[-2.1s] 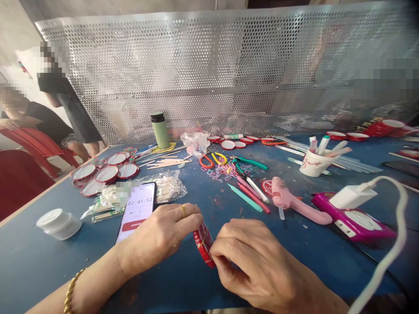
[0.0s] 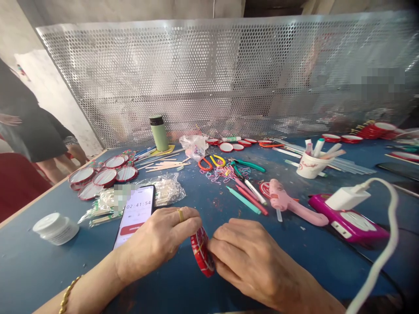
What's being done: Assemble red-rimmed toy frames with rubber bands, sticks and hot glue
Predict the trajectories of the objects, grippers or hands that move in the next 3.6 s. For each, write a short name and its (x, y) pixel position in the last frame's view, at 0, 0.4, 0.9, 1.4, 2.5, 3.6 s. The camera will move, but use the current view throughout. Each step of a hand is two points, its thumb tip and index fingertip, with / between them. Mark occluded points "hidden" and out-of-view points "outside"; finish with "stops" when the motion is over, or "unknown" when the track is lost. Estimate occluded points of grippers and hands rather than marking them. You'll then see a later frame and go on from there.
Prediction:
red-rimmed round toy frame: (203, 252) (202, 253) (202, 254) (204, 259) (201, 196) hidden
left hand: (191, 226)/(201, 229) (192, 227)/(203, 230) (187, 226)/(202, 230) (188, 229)/(204, 233) (192, 199)/(192, 202) unknown
right hand: (215, 249)/(213, 260) (218, 249)/(212, 257) (217, 238)/(213, 247) (214, 239)/(214, 249) (243, 214)/(234, 217) (223, 241)/(222, 254)

